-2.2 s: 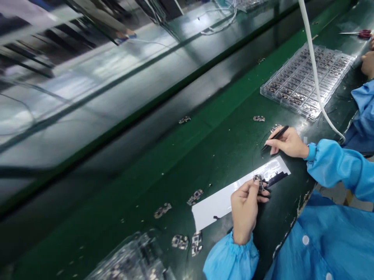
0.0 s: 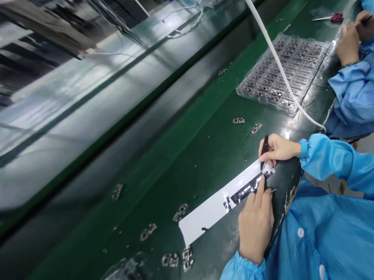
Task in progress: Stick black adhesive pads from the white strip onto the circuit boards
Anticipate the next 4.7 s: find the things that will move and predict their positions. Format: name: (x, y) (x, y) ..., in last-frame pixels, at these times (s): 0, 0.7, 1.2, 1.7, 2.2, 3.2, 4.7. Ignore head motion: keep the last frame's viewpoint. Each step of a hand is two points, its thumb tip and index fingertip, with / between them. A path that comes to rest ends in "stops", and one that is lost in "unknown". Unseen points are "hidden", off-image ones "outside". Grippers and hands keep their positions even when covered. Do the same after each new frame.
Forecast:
black tweezers: (264, 152) (263, 154) (260, 144) (248, 161) (249, 163) (250, 168) (254, 154)
small circuit board: hidden hidden (236, 183) (236, 185) (235, 184) (230, 189) (108, 185)
left hand: (268, 199)/(270, 194) (268, 196)/(270, 196) (246, 187)/(247, 184) (246, 187)/(244, 179) (247, 189)/(243, 179) (245, 187)/(243, 182) (239, 202)/(237, 193)
right hand: (257, 165)/(261, 159) (256, 168)/(260, 161) (249, 151)/(257, 149) (235, 170)/(246, 166) (236, 177)/(246, 169) (238, 182)/(244, 174) (241, 166)/(248, 159)

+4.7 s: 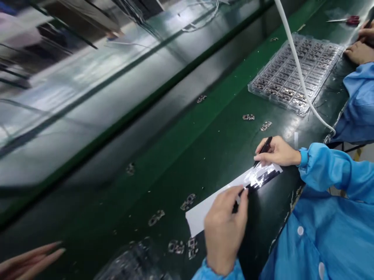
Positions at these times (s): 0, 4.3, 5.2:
left hand: (246, 196)/(244, 188) (258, 208)/(258, 201) (273, 185)/(271, 175)
right hand: (251, 161)/(257, 155) (256, 162)/(263, 154) (263, 167)/(267, 158)

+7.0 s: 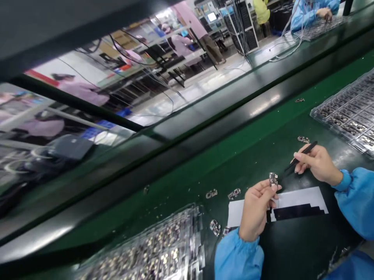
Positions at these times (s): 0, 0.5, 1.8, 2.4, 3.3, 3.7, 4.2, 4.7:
black tweezers: (300, 156) (293, 171) (295, 176) (302, 163) (338, 172) (341, 176) (344, 182) (344, 182)
small circuit board: (273, 180) (273, 188) (272, 188) (235, 163) (202, 151) (198, 156) (191, 164) (183, 173)
left hand: (280, 186)/(278, 183) (284, 192)/(283, 185) (284, 193)/(283, 191) (242, 165)/(241, 165) (269, 189)/(271, 185) unknown
right hand: (293, 155)/(297, 157) (284, 171)/(290, 173) (286, 181)/(287, 181) (291, 167)/(291, 167) (326, 178)/(326, 177) unknown

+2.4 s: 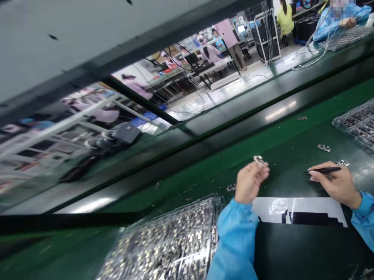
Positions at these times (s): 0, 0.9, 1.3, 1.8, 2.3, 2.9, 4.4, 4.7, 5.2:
black tweezers: (323, 170) (360, 184) (363, 189) (367, 196) (367, 195) (359, 200) (355, 192) (353, 192) (357, 190)
small circuit board: (259, 162) (232, 148) (229, 152) (224, 157) (218, 164) stops
left hand: (263, 164)/(262, 164) (287, 191)/(288, 188) unknown
right hand: (311, 172)/(310, 172) (347, 188)/(346, 187) unknown

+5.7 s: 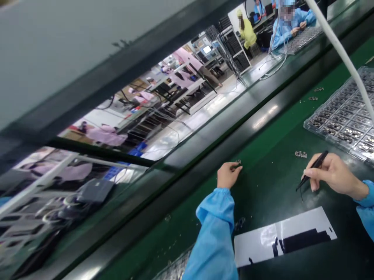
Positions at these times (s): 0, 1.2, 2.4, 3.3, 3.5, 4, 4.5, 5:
black tweezers: (313, 170) (307, 187) (306, 197) (313, 180) (308, 184) (308, 180) (339, 205) (336, 207)
small circuit board: (236, 165) (291, 208) (290, 212) (271, 196) (230, 168) (212, 188) stops
left hand: (242, 166)/(240, 165) (299, 212)/(297, 206) (299, 215)/(299, 211) (275, 195)/(276, 194) (233, 171)/(236, 169) (279, 219)/(278, 212) (332, 257)/(332, 235) (331, 255)/(331, 232)
right hand: (302, 174)/(307, 176) (297, 191)/(304, 189) (295, 205)/(301, 204) (301, 184)/(301, 184) (300, 187)/(298, 186) (298, 186)/(299, 185) (329, 217)/(334, 209) (327, 221)/(332, 212)

